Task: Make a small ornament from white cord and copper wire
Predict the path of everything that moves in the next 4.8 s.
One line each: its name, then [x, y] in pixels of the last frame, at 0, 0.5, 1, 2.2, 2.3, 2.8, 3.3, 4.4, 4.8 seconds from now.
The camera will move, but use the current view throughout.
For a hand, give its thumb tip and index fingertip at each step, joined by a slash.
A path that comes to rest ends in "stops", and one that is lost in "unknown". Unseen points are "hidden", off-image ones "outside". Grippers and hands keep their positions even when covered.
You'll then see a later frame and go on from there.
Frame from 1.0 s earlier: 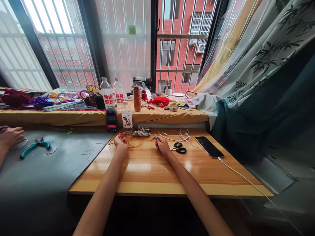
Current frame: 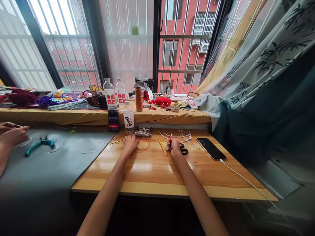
small folded white cord piece: [171, 136] [167, 135] [166, 135] [165, 135] [164, 134] [153, 135] [162, 132] [182, 128] [164, 133]
thin copper wire: [143, 144] [144, 145] [144, 145] [144, 145] [144, 145] [147, 145] [155, 141] [153, 143] [160, 141]
left hand: [136, 140]/[135, 140] [138, 137]/[140, 136] [139, 138]/[143, 135] [139, 136]/[140, 137] [139, 134]/[139, 134] [147, 134]/[148, 134] [155, 142]/[156, 140] [152, 137]/[154, 131] [161, 142]/[162, 138]
right hand: [169, 137]/[168, 137] [166, 138]/[165, 137] [164, 137]/[163, 138] [163, 136]/[162, 138] [162, 136]/[161, 137] [154, 140]/[152, 138] [161, 135]/[159, 134] [182, 128]/[183, 127] [164, 135]/[162, 135]

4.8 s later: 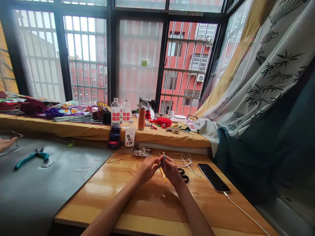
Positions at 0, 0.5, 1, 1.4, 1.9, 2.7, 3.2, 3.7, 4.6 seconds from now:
small folded white cord piece: [163, 156] [165, 156] [161, 156] [157, 162] [155, 160] [160, 156] [156, 164] [158, 165] hidden
thin copper wire: [158, 164] [156, 167] [152, 167] [152, 169] [152, 167] [155, 162] [152, 166] [136, 170] hidden
left hand: [160, 166]/[161, 161] [159, 161]/[160, 166] [155, 158]/[158, 157] [157, 161]/[161, 158] [156, 163]/[158, 153] [158, 162]/[160, 160] [154, 163]/[154, 166] [156, 167]/[157, 169] [152, 166]/[152, 169]
right hand: [163, 159]/[162, 158] [164, 158]/[164, 158] [160, 159]/[160, 162] [155, 162]/[155, 167] [157, 160]/[155, 161] [161, 157]/[160, 161] [158, 162]/[157, 168] [159, 165]/[157, 170] [157, 168]/[154, 172]

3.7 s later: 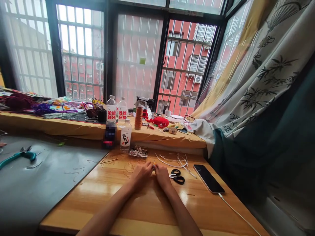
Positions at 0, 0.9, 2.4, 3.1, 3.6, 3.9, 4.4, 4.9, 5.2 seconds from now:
right hand: [155, 166]/[152, 171] [152, 169]/[149, 173] [155, 165]/[152, 170] [157, 160]/[155, 167] [154, 163]/[151, 168] [154, 163]/[151, 168] [152, 166]/[148, 170] [153, 164]/[148, 168] [152, 164]/[148, 164]

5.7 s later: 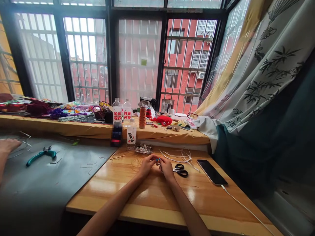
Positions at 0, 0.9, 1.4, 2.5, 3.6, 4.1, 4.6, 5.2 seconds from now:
small folded white cord piece: [158, 161] [156, 159] [157, 158] [158, 159] [156, 160] [159, 158] [164, 155] [169, 156]
left hand: [157, 160]/[159, 159] [156, 159]/[156, 158] [156, 159]/[156, 158] [157, 160]/[157, 159] [155, 160]/[159, 159] [153, 161]/[159, 158] [158, 165]/[161, 166] [162, 169]/[163, 171]
right hand: [159, 159]/[156, 161] [157, 159]/[155, 159] [157, 157]/[156, 159] [158, 158]/[156, 160] [157, 159]/[154, 158] [161, 157]/[159, 158] [167, 155]/[164, 157] [169, 153]/[170, 157]

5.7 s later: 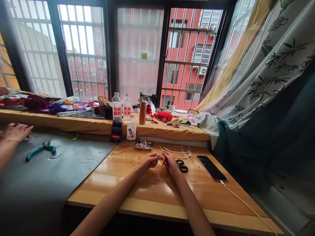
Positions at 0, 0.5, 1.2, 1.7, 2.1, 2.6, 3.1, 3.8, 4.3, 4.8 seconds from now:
small folded white cord piece: [162, 151] [167, 153] [166, 157] [166, 158] [168, 152] [169, 152] [164, 157] [159, 151] [152, 146] [153, 145]
black-handled scissors: [181, 167] [181, 167] [181, 167] [181, 167] [181, 167] [181, 167] [181, 167] [174, 166] stops
left hand: [160, 155]/[161, 159] [164, 163]/[164, 166] [167, 169]/[166, 171] [167, 170]/[166, 170] [163, 162]/[164, 165] [158, 155]/[159, 155] [161, 164]/[164, 155] [161, 156]/[162, 160] [155, 150]/[154, 154] [154, 151]/[155, 154]
right hand: [162, 152]/[163, 154] [165, 149]/[167, 154] [164, 151]/[167, 154] [165, 150]/[168, 154] [168, 149]/[169, 152] [173, 147]/[172, 149] [172, 147]/[171, 148] [172, 159]/[170, 159] [175, 163]/[172, 160] [174, 163]/[169, 161]

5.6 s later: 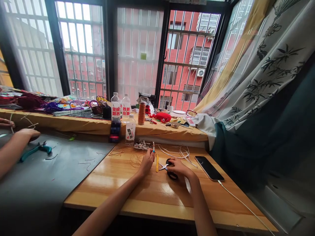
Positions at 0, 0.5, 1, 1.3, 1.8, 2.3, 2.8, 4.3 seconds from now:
small folded white cord piece: [154, 146] [151, 147] [150, 147] [149, 147] [146, 145] [145, 145] [153, 148] [155, 150]
black-handled scissors: [168, 168] [167, 169] [168, 169] [167, 167] [167, 165] [164, 158] [161, 162] [161, 162]
right hand: [168, 169]/[167, 165] [168, 172]/[166, 166] [171, 170]/[168, 168] [171, 172]/[168, 166] [173, 168]/[171, 165] [162, 160]/[162, 156] [160, 162]/[157, 159] [160, 164]/[158, 162]

